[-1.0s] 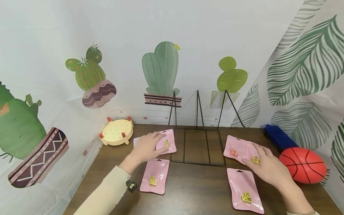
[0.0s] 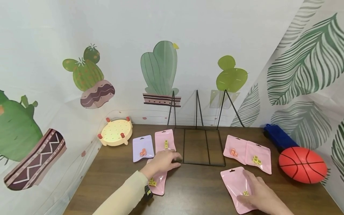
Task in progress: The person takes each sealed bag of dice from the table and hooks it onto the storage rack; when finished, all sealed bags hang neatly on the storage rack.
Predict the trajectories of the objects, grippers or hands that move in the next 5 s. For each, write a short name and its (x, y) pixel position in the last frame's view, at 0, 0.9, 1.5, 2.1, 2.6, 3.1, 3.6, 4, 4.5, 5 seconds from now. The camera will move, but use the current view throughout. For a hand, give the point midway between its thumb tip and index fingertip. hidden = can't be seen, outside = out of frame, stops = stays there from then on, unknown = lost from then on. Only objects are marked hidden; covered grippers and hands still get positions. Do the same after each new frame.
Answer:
pink bag of yellow dice: (239, 190) (236, 188) (237, 178) (239, 161) (244, 148) (242, 145) (238, 137) (235, 128) (230, 116) (228, 110)
right hand: (242, 185) (240, 190) (242, 180) (244, 166) (249, 154) (249, 149) (245, 145) (241, 136) (237, 123) (236, 118)

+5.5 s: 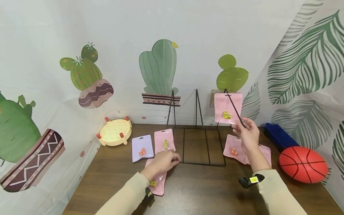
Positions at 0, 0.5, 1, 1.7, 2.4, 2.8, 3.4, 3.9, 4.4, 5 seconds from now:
pink bag of yellow dice: (263, 155) (263, 155) (263, 155) (258, 155) (254, 155) (254, 155) (254, 156) (254, 156) (258, 150) (262, 148)
right hand: (240, 120) (246, 127) (250, 141) (254, 152) (255, 154) (258, 153) (260, 153) (256, 156) (261, 152) (262, 148)

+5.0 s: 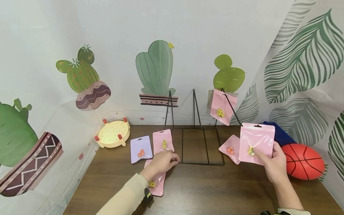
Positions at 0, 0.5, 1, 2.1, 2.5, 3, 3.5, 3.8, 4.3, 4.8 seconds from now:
pink bag of yellow dice: (256, 144) (252, 146) (247, 145) (237, 134) (234, 127) (230, 119) (228, 116) (228, 115) (224, 113) (224, 113)
right hand: (259, 146) (257, 148) (252, 147) (242, 138) (239, 133) (235, 126) (234, 123) (233, 124) (237, 129) (244, 140)

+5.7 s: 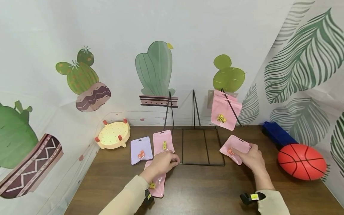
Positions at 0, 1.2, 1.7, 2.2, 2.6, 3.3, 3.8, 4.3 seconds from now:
pink bag of orange dice: (235, 149) (237, 146) (240, 146) (242, 148) (243, 148) (237, 150) (225, 150) (214, 148)
right hand: (244, 148) (242, 146) (247, 147) (246, 150) (245, 152) (242, 155) (231, 157) (221, 154)

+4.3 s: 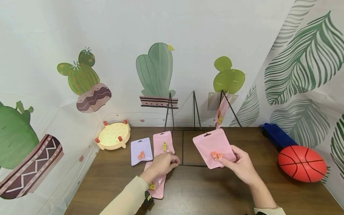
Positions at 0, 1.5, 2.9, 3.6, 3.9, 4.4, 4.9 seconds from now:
pink bag of orange dice: (214, 149) (204, 135) (196, 114) stops
left hand: (179, 165) (179, 165) (179, 165) (180, 165) (180, 165) (179, 166) (171, 165)
right hand: (221, 155) (211, 143) (200, 123) (201, 130) (202, 136) (205, 151) (210, 165)

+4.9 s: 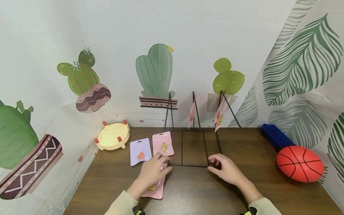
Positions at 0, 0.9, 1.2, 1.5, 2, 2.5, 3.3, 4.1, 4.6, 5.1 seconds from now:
pink bag of yellow dice: (155, 185) (156, 180) (157, 182) (154, 183) (157, 180) (164, 172) (188, 158) (199, 145) (199, 141) (197, 133)
left hand: (171, 165) (153, 173) (153, 173) (152, 174) (155, 173) (162, 170) (185, 156) (196, 144) (195, 139) (194, 131)

